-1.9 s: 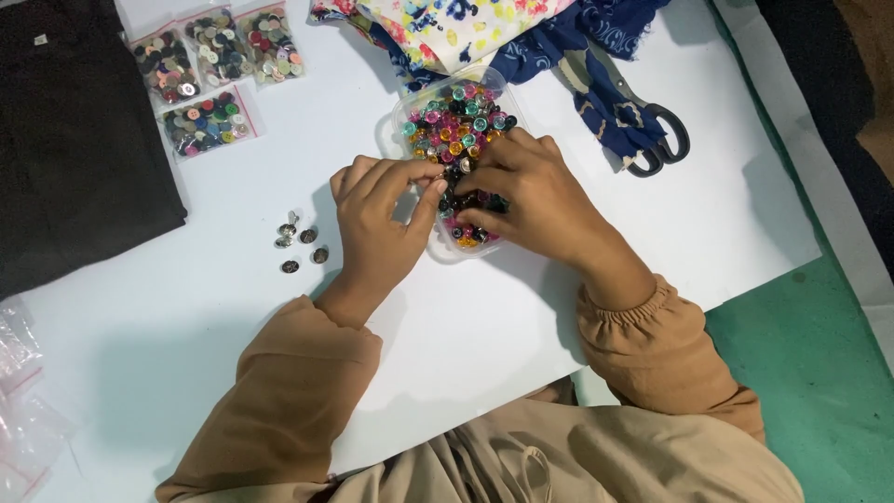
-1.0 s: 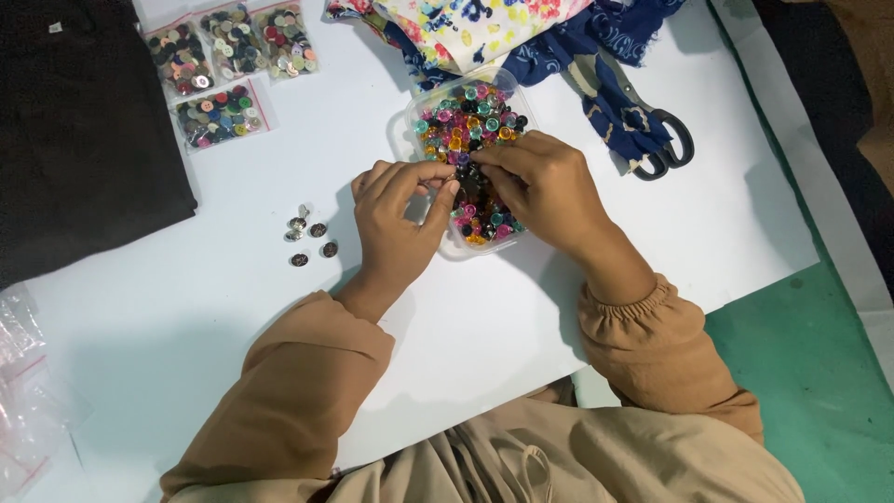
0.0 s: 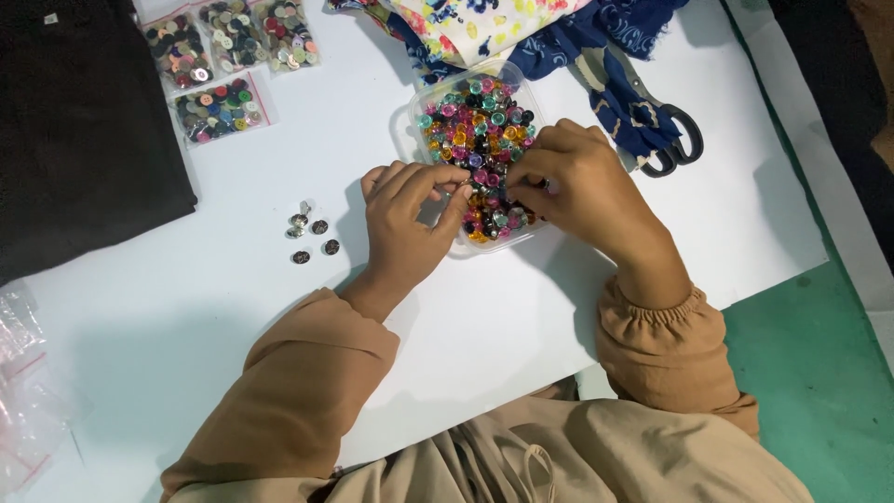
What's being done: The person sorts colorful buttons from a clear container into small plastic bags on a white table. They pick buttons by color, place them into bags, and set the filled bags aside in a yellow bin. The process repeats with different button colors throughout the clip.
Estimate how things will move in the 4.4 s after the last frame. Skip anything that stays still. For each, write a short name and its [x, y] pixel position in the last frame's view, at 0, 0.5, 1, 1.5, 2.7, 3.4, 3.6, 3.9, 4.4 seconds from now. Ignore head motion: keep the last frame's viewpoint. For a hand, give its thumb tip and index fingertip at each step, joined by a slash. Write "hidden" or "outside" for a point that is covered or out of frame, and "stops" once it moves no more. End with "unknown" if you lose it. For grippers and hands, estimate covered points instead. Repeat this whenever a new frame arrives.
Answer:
small clear zip bag: hidden hidden hidden hidden outside [51, 446] [46, 456] [17, 442] [133, 238]
left hand: [468, 185]/[469, 181] [467, 188]/[470, 181] [387, 263]/[390, 256] [309, 278]/[304, 266] [29, 476]/outside [55, 454]/[31, 442] [69, 445]/[25, 442] [29, 431]/[11, 447] [128, 247]/[133, 247]
right hand: [512, 191]/[510, 182] [517, 214]/[515, 203] [419, 253]/[417, 246] [338, 263]/[341, 256] [44, 446]/outside [68, 420]/[70, 418] [43, 438]/[43, 436] [29, 429]/[20, 428] [172, 228]/[173, 208]

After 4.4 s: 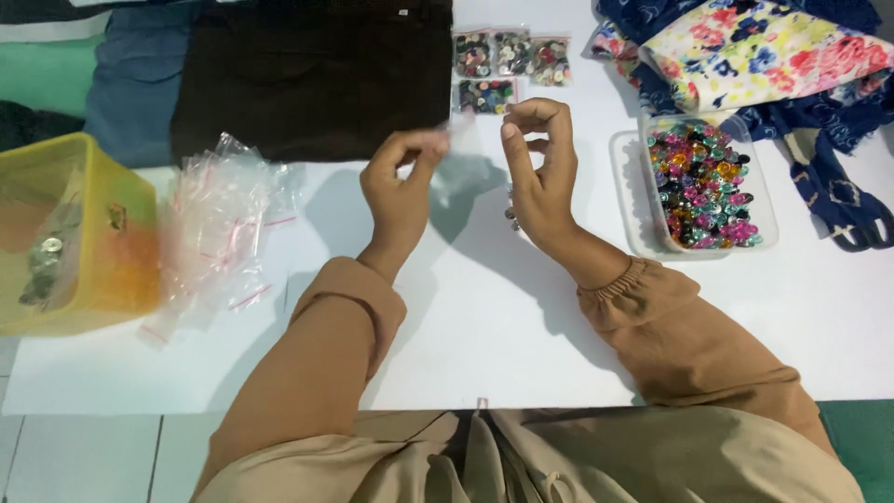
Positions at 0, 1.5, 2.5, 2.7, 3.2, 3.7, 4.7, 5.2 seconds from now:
small clear zip bag: [453, 133] [475, 173] [469, 177] [468, 178] [467, 182] [466, 181] [464, 180] [466, 187]
round metal button: hidden hidden [521, 176] [520, 177] [492, 156] hidden hidden hidden
round metal button: [511, 211] [511, 211] [511, 211] [511, 211] [511, 211] [511, 211] [511, 180] [478, 172]
left hand: [441, 140]/[443, 141] [502, 198]/[479, 146] [490, 190]/[471, 148] [490, 190]/[471, 148] [489, 186]/[469, 158] [484, 188]/[467, 151] [489, 188]/[469, 152] [489, 192]/[473, 155]
right hand: [513, 120]/[514, 110] [493, 178]/[480, 166] [522, 183]/[517, 176] [521, 183]/[515, 178] [492, 161]/[489, 149] [501, 160]/[495, 145] [511, 182]/[507, 175] [484, 173]/[473, 163]

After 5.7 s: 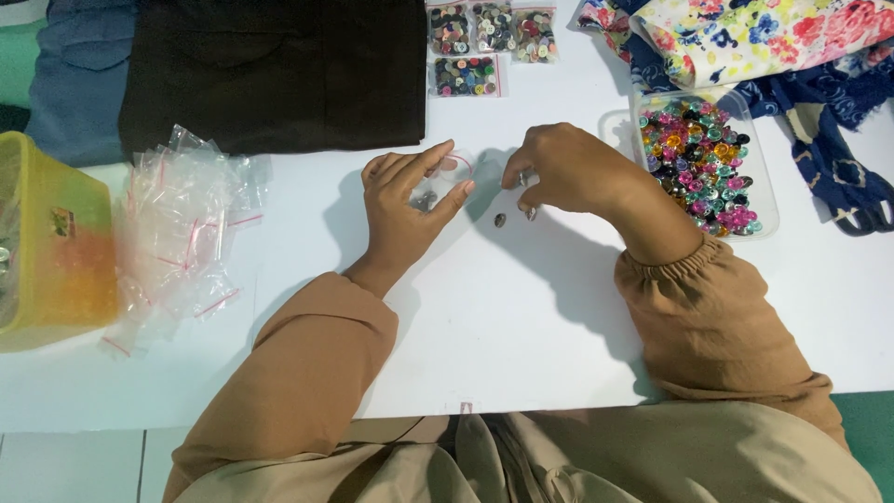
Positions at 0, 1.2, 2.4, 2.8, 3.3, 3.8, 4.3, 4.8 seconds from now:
round metal button: [500, 219] [500, 219] [501, 219] [498, 209] [458, 165] hidden hidden hidden
left hand: [470, 184]/[452, 144] [473, 187]/[455, 149] [470, 186]/[451, 146] [468, 187]/[449, 146] [464, 190]/[448, 152] [444, 184]/[449, 142] [458, 184]/[453, 148] [456, 198]/[451, 168]
right hand: [526, 195]/[511, 180] [462, 171]/[459, 159] [513, 224]/[495, 212] [509, 220]/[493, 213] [461, 175]/[452, 154] [470, 186]/[457, 173] [458, 161]/[463, 159] [451, 154]/[455, 107]

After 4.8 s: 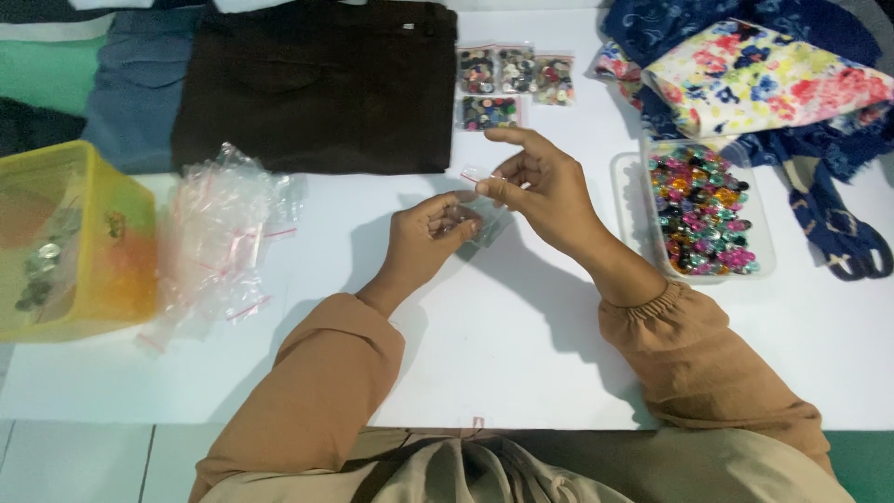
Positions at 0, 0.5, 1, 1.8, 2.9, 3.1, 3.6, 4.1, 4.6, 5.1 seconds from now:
small clear zip bag: [478, 204] [341, 257] [5, 298] hidden hidden hidden hidden hidden hidden hidden
left hand: [478, 224]/[474, 196] [357, 270]/[339, 249] [31, 319]/[2, 315] [58, 250]/[68, 247] [563, 248]/[579, 242] [615, 261]/[627, 249] [673, 250]/[686, 227] [672, 243]/[681, 232] [666, 236]/[690, 214] [662, 237]/[691, 216]
right hand: [478, 185]/[484, 143] [344, 240]/[345, 232] [27, 277]/[35, 271] [112, 197]/[100, 216] [697, 209]/[690, 192] [715, 241]/[709, 223] [724, 253]/[713, 232] [723, 261]/[714, 243] [701, 260]/[697, 241] [688, 259]/[686, 247]

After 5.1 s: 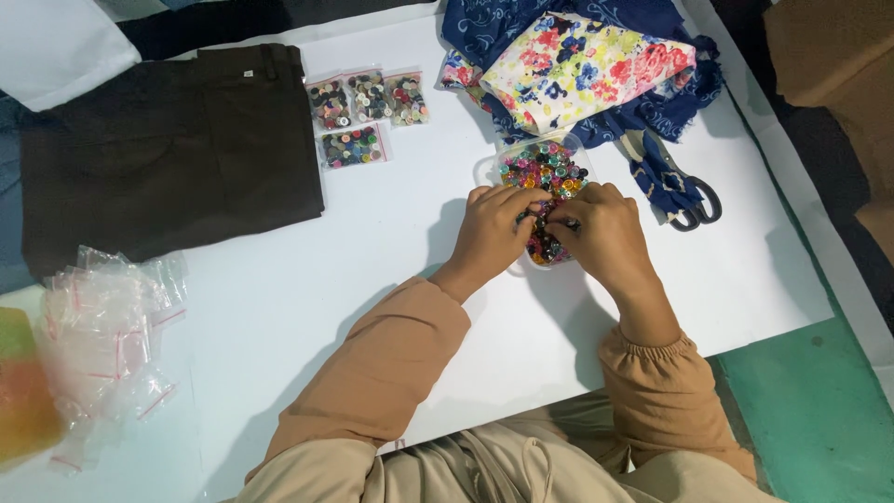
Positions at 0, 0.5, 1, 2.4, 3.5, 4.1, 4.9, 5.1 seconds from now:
round metal button: hidden hidden hidden [395, 250] [374, 258] [384, 259] stops
left hand: [531, 216]/[548, 193] [539, 218]/[548, 204] [528, 207]/[533, 201] [369, 262]/[366, 252] [359, 261]/[361, 253] [472, 252]/[482, 245] [554, 240]/[552, 219] [554, 236]/[553, 220]
right hand: [557, 230]/[554, 219] [555, 218]/[557, 209] [551, 227]/[549, 212] [400, 256]/[397, 245] [385, 258]/[377, 247] [602, 223]/[591, 211] [584, 233]/[578, 222] [579, 229]/[576, 217]

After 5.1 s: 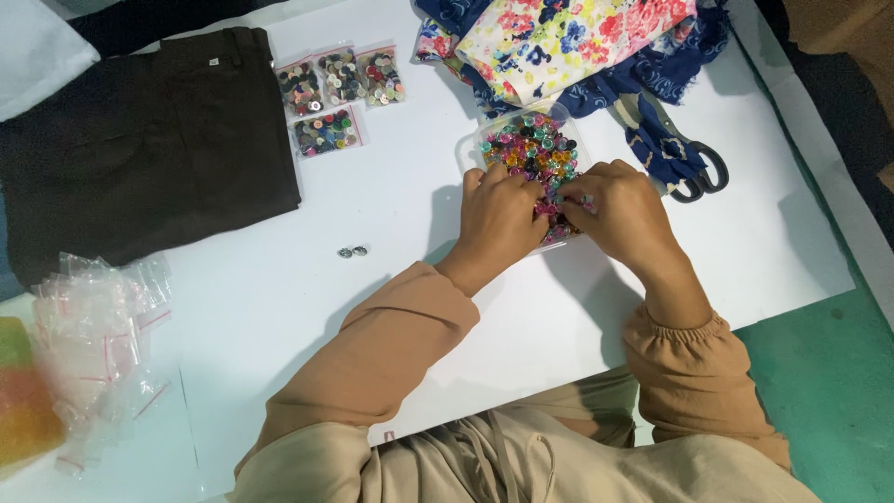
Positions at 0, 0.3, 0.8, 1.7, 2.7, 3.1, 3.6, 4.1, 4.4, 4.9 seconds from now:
round metal button: hidden hidden hidden hidden [529, 189] [523, 196] [459, 230] [347, 252] stops
round metal button: hidden hidden hidden hidden hidden hidden [539, 186] [370, 251] [352, 260] [354, 263]
left hand: [540, 215]/[538, 199] [541, 212]/[542, 187] [550, 197]/[554, 186] [539, 217]/[544, 201] [527, 193]/[525, 186] [518, 205]/[517, 197] [456, 234]/[454, 227] [347, 261]/[339, 250] [335, 261]/[326, 246] [340, 262]/[332, 247]
right hand: [565, 207]/[562, 194] [570, 203]/[568, 192] [555, 198]/[555, 195] [570, 219]/[566, 199] [555, 206]/[549, 192] [555, 213]/[548, 198] [537, 198]/[546, 190] [371, 252]/[374, 245] [359, 265]/[358, 261] [356, 266]/[356, 263]

